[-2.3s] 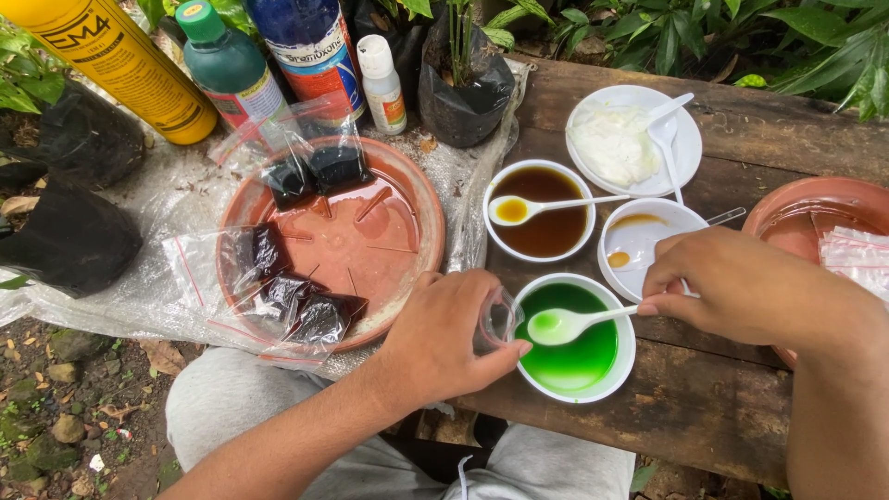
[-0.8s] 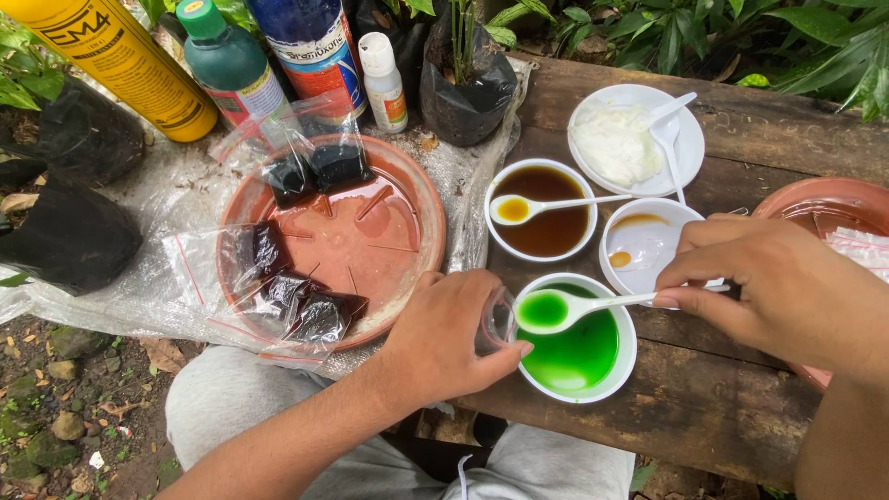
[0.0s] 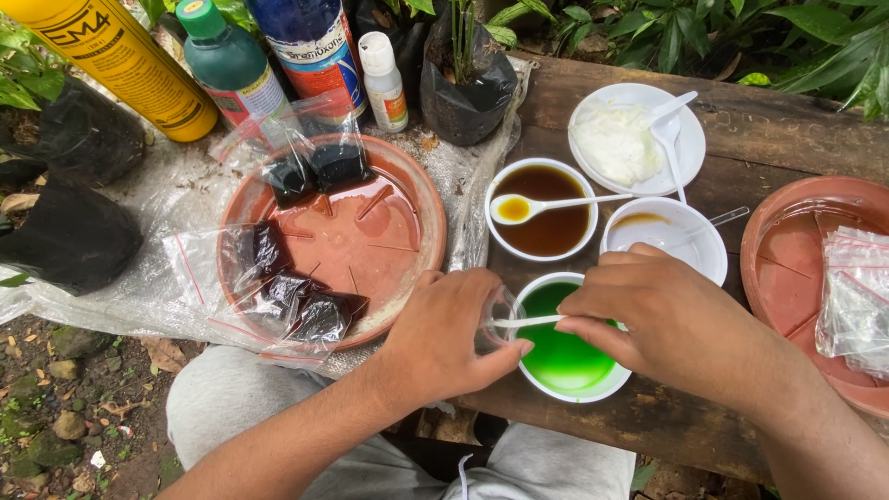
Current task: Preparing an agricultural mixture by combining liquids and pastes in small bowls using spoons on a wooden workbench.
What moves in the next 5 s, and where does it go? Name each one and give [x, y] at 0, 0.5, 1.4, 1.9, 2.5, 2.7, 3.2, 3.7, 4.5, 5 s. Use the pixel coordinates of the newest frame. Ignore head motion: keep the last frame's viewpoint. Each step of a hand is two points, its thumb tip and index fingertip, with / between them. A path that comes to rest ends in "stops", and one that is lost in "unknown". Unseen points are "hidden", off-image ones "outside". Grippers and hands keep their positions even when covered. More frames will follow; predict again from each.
white plastic spoon: [542, 319] [550, 306] [591, 334] [577, 295] [592, 287] [590, 288] [550, 300] [542, 315] [639, 366] [647, 366]
small clear plastic zip bag: [496, 318] [497, 319] [497, 317] [497, 317] [495, 318] [495, 317] [493, 319] [497, 317] [447, 378] outside
left hand: [525, 346]/[497, 304] [524, 345]/[495, 308] [524, 344]/[493, 312] [522, 345]/[492, 310] [522, 345]/[492, 308] [521, 346]/[493, 307] [522, 345]/[493, 302] [525, 342]/[499, 305] [504, 396]/[461, 356] outside/[443, 491]
right hand: [559, 332]/[569, 326] [603, 315]/[604, 302] [623, 311]/[625, 312] [621, 273]/[618, 276] [652, 269]/[645, 265] [655, 273]/[645, 264] [602, 297]/[600, 288] [571, 327]/[575, 315] [698, 377]/[689, 377] [697, 389]/[687, 374]

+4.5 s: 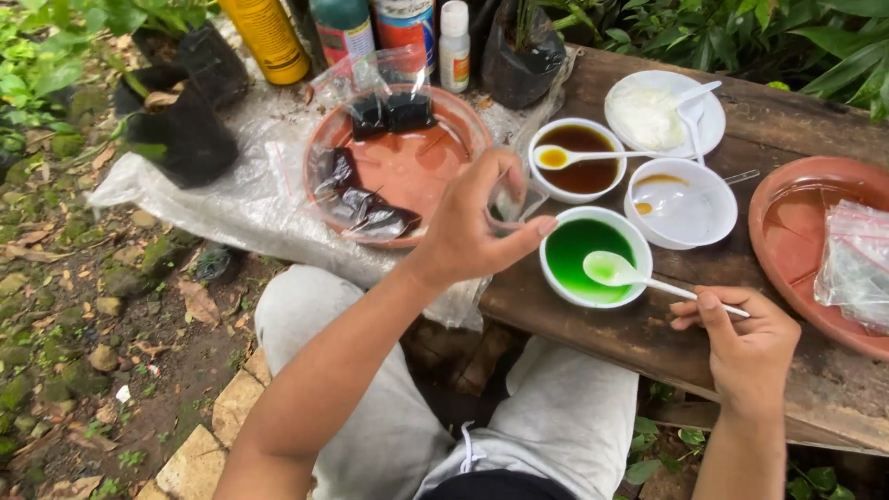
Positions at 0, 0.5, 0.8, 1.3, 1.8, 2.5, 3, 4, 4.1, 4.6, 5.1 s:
white plastic spoon: [653, 283] [660, 277] [651, 283] [652, 275] [654, 270] [639, 255] [640, 257] [651, 255] [655, 253] [655, 230] [610, 211]
small clear plastic zip bag: [508, 206] [500, 249] [516, 255] [531, 195] [544, 168] [554, 181] [559, 193] stops
left hand: [552, 217]/[520, 192] [540, 281]/[510, 239] [557, 287]/[525, 243] [564, 210]/[543, 182] [576, 174]/[560, 164] [578, 198]/[560, 175] [581, 209]/[561, 187] stops
right hand: [704, 289]/[696, 293] [703, 292]/[695, 286] [699, 294]/[689, 284] [697, 296]/[693, 280] [687, 303]/[684, 286] [682, 276]/[678, 267] [682, 279]/[679, 269] [704, 276]/[692, 270] [711, 277]/[698, 271] [716, 257]/[705, 252] [654, 250]/[649, 239]

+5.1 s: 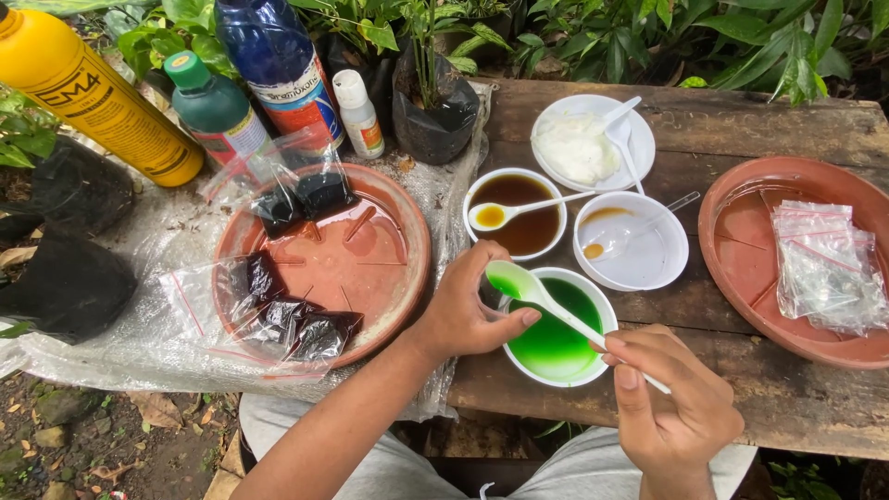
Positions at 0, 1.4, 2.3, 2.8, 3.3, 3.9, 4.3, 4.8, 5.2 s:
white plastic spoon: [563, 314] [598, 342] [595, 326] [606, 317] [608, 311] [561, 317] [590, 317] [602, 349] [589, 341]
right hand: [621, 360]/[612, 342] [654, 338]/[637, 336] [649, 338]/[635, 326] [668, 336]/[653, 324] [688, 340]/[670, 323] [627, 366]/[611, 346] [666, 354]/[651, 333] [669, 335]/[647, 336] [649, 333]/[627, 335]

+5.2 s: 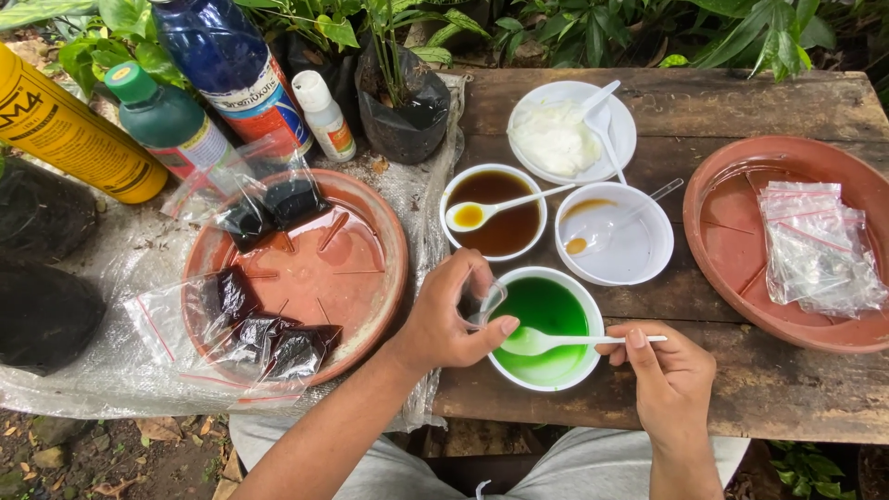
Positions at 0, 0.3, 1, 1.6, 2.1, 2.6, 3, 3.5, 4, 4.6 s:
white plastic spoon: [572, 340] [572, 333] [578, 317] [591, 314] [552, 322] [567, 311] [589, 338] [574, 333] [574, 320] [577, 315]
right hand: [632, 330]/[610, 332] [629, 327]/[608, 325] [643, 328]/[625, 320] [677, 341]/[657, 323] [621, 370]/[601, 344] [642, 348]/[624, 325] [659, 328]/[634, 330] [632, 327]/[610, 327] [632, 326]/[611, 321] [640, 326]/[621, 316]

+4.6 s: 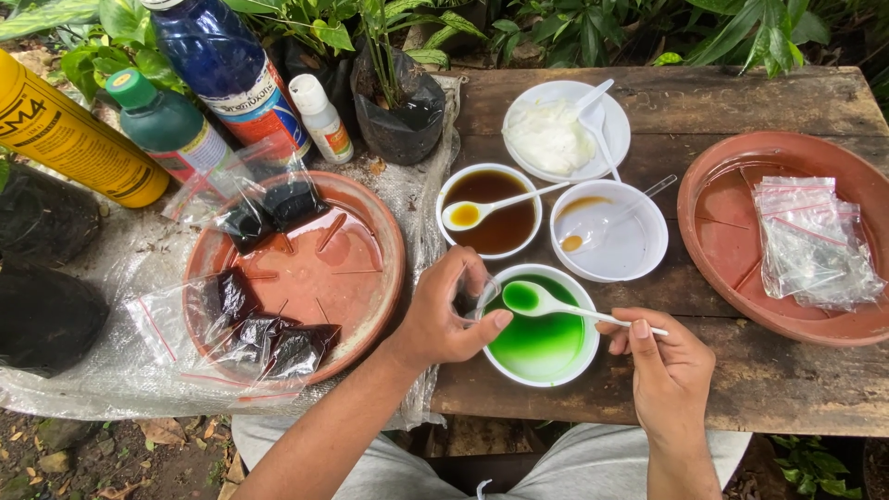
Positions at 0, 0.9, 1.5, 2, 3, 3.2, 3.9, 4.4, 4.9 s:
white plastic spoon: [574, 311] [572, 304] [535, 322] [604, 286] [570, 326] [571, 321] [579, 309] [585, 294] [543, 298]
small clear plastic zip bag: [474, 296] [472, 299] [473, 303] [449, 291] [457, 294] stops
left hand: [507, 310]/[479, 293] [510, 315]/[480, 292] [511, 314]/[482, 290] [480, 298]/[463, 280] [483, 301]/[470, 283] [487, 299]/[470, 284] [494, 301]/[471, 289] [500, 301]/[470, 291] [502, 305]/[480, 285]
right hand: [636, 321]/[617, 312] [651, 330]/[630, 316] [603, 370]/[584, 346] [678, 329]/[660, 303] [630, 321]/[611, 316] [628, 321]/[612, 312] [645, 318]/[626, 307] [669, 314]/[644, 298] [618, 326]/[598, 304]

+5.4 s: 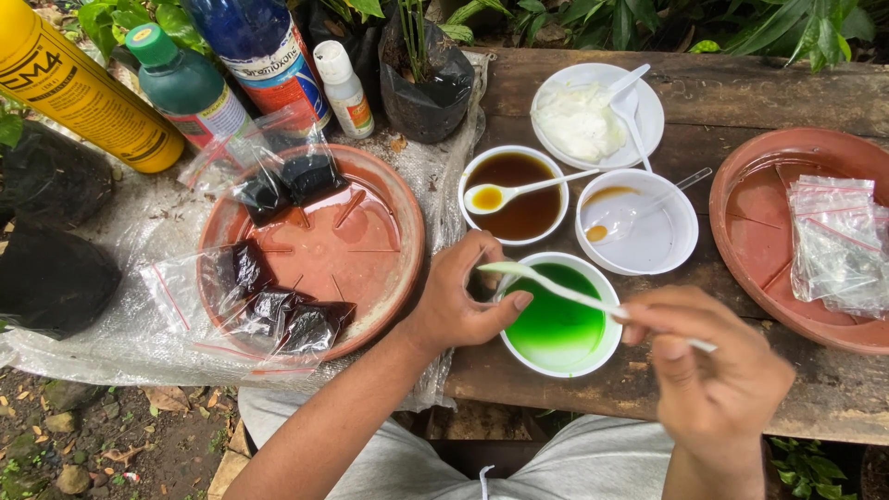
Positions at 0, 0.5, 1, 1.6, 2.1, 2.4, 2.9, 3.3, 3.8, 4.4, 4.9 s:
white plastic spoon: [572, 294] [605, 335] [590, 326] [590, 306] [596, 302] [610, 294] [597, 286] [575, 296] [577, 298] [604, 337] [591, 330]
right hand: [657, 337]/[638, 310] [672, 314]/[649, 317] [657, 313]/[632, 315] [654, 309]/[631, 304] [665, 310]/[642, 302] [691, 309]/[667, 299] [686, 313]/[657, 296] [656, 335]/[630, 310] [656, 343]/[630, 326] [674, 323]/[650, 325] [656, 321]/[633, 320]

